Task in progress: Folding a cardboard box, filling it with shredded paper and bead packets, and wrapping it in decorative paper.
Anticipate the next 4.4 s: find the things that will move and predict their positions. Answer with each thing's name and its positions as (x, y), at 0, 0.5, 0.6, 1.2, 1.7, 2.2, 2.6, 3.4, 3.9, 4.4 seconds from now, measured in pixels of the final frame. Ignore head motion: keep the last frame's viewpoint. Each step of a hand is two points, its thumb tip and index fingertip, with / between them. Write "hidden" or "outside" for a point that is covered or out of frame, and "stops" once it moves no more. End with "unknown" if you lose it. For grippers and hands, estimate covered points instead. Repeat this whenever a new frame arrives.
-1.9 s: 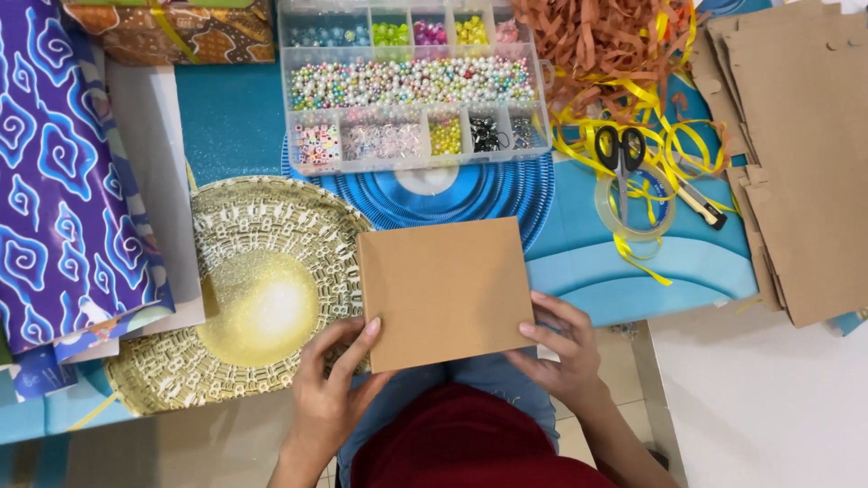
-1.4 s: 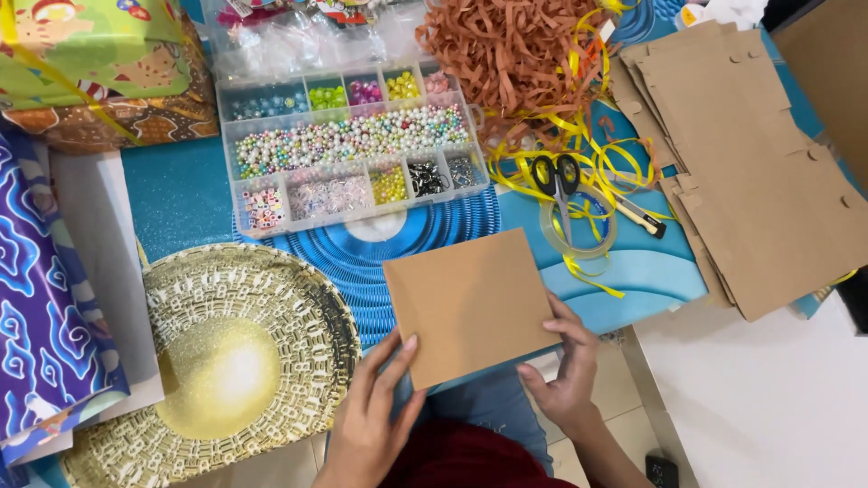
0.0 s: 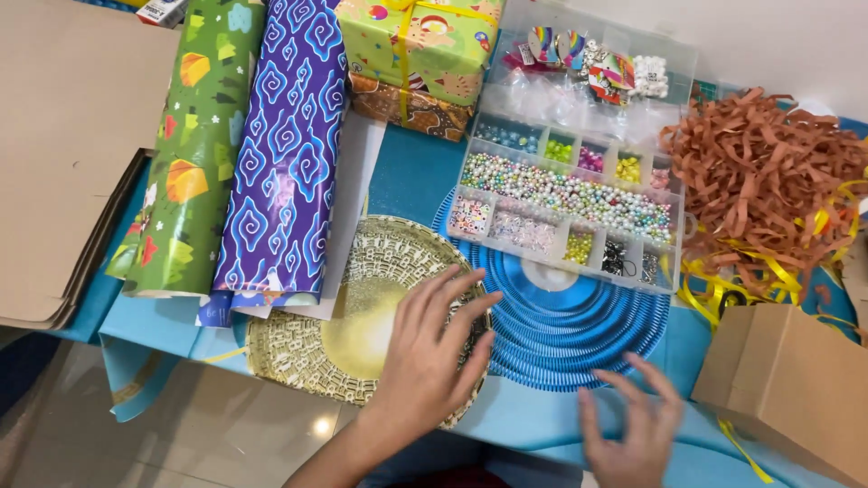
purple wrapping paper with blue swirls: (285, 149) (267, 150) (265, 145) (254, 146) (272, 161) (193, 136) (241, 146) (270, 164) (270, 164) (278, 146)
blue wrapping paper with clouds and foxes: hidden hidden hidden (292, 152) (264, 144) (233, 135) (277, 151) (315, 187) stops
left hand: (492, 334)/(491, 291) (289, 294)/(265, 239) (266, 286)/(246, 238) (248, 269)/(227, 221) (252, 304)/(236, 248) (149, 246)/(141, 229) (205, 262)/(204, 235) (216, 307)/(84, 273) (243, 309)/(181, 290) (298, 287)/(249, 226)
right hand: (593, 402)/(609, 385) (489, 417)/(489, 397) (492, 414)/(491, 395) (496, 414)/(496, 394) (496, 414)/(495, 392) (496, 412)/(496, 391) stops

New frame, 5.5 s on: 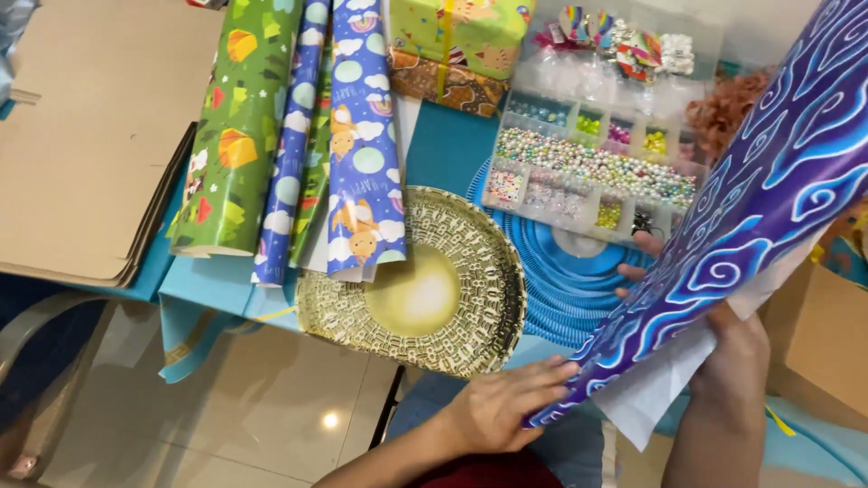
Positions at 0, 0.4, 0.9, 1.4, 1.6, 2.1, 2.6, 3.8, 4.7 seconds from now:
brown cardboard box: (821, 339) (821, 339) (821, 339) (821, 339) (821, 339) (821, 339) (845, 316) (616, 326) (598, 333)
purple wrapping paper with blue swirls: (726, 237) (672, 238) (646, 254) (639, 286) (616, 297) (603, 270) (603, 270) (635, 353) (598, 298)
left hand: (546, 412)/(561, 380) (565, 353)/(526, 274) (596, 315)/(548, 229) (603, 350)/(568, 261) (504, 315)/(504, 253) (433, 303)/(444, 263) (434, 349)/(467, 291) (491, 453)/(513, 443) (454, 346)/(462, 353)
right hand: (698, 292)/(699, 219) (682, 351)/(671, 328) (684, 389)/(666, 359) (673, 373)/(667, 387) (676, 354)/(710, 335) outside outside (686, 360)/(688, 296) (780, 450)/(785, 444)

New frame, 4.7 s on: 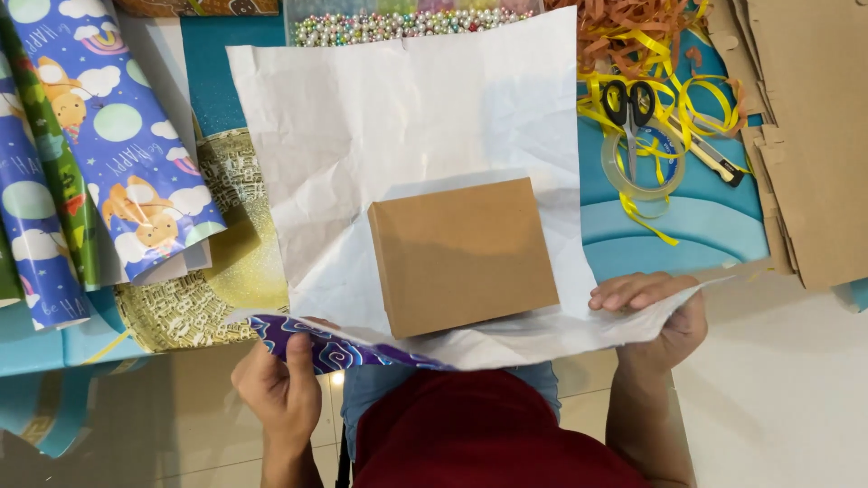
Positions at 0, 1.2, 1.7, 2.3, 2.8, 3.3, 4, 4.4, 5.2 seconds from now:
purple wrapping paper with blue swirls: (434, 224) (445, 221) (438, 212) (434, 202) (432, 197) (430, 194) (425, 192) (431, 204) (432, 205)
left hand: (302, 334)/(318, 337) (329, 350)/(274, 338) (486, 351)/(434, 244) (433, 251)/(411, 179) (411, 203)/(393, 189) (406, 190)/(391, 177) (498, 319)/(445, 222) (522, 334)/(459, 205) (517, 327)/(459, 201)
right hand: (640, 312)/(646, 299) (639, 241)/(637, 232) (623, 194)/(644, 169) (552, 169)/(552, 144) (498, 187)/(505, 171) (489, 170)/(497, 165) (491, 173)/(497, 177) (487, 170)/(493, 184) (417, 88)/(419, 62)

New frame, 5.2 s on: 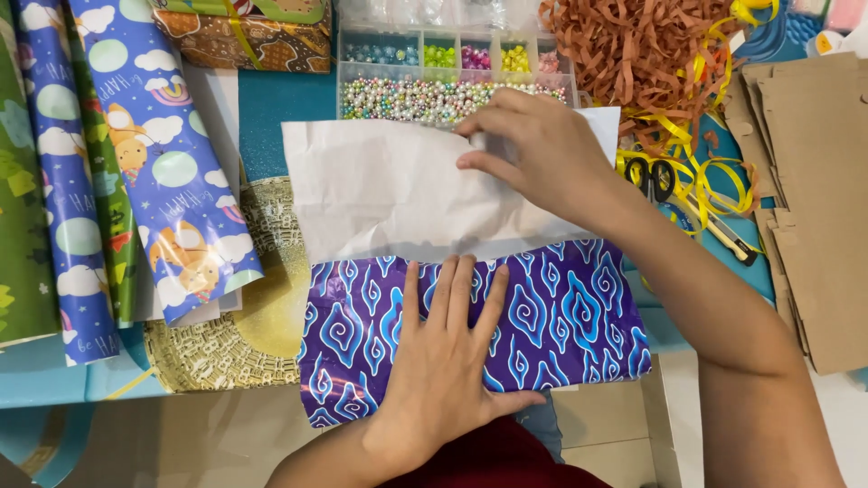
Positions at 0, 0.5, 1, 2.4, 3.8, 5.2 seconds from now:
purple wrapping paper with blue swirls: (468, 268) (478, 312) (482, 319) (471, 308) (467, 302) (449, 274)
roll of clear tape: (671, 228) (671, 228) (671, 228) (671, 228) (671, 228) (689, 226)
left hand: (544, 395)/(495, 268) (548, 391)/(476, 329) (498, 392)/(460, 374) (300, 269)/(314, 207) (466, 358)/(481, 298) (463, 343)/(468, 281)
right hand: (464, 161)/(467, 136) (517, 324)/(498, 301) (508, 347)/(502, 333) (482, 379)/(484, 330) (504, 377)/(503, 313) (658, 248)/(677, 240)

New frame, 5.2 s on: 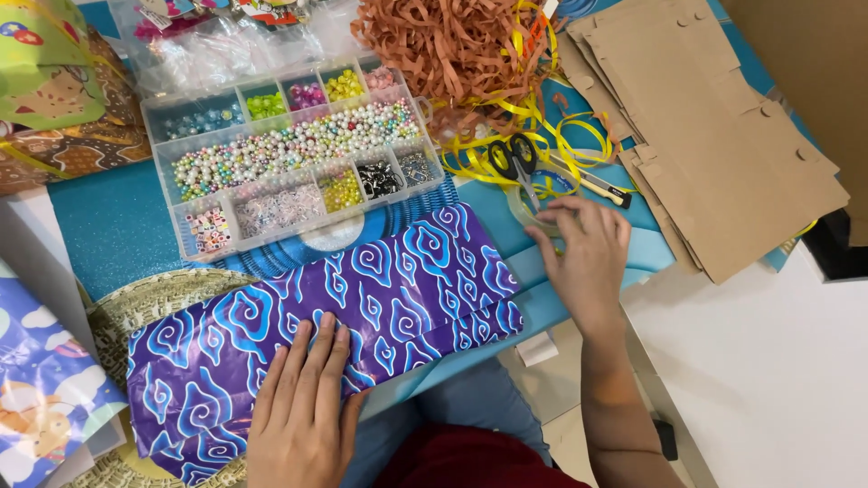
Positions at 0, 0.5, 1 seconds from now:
roll of clear tape: (545, 202) (553, 226) (600, 170)
left hand: (365, 394)/(343, 334) (393, 401)/(356, 334) (394, 404)/(363, 339)
right hand: (528, 231)/(542, 218) (594, 241)/(584, 233) (591, 216)/(596, 200)

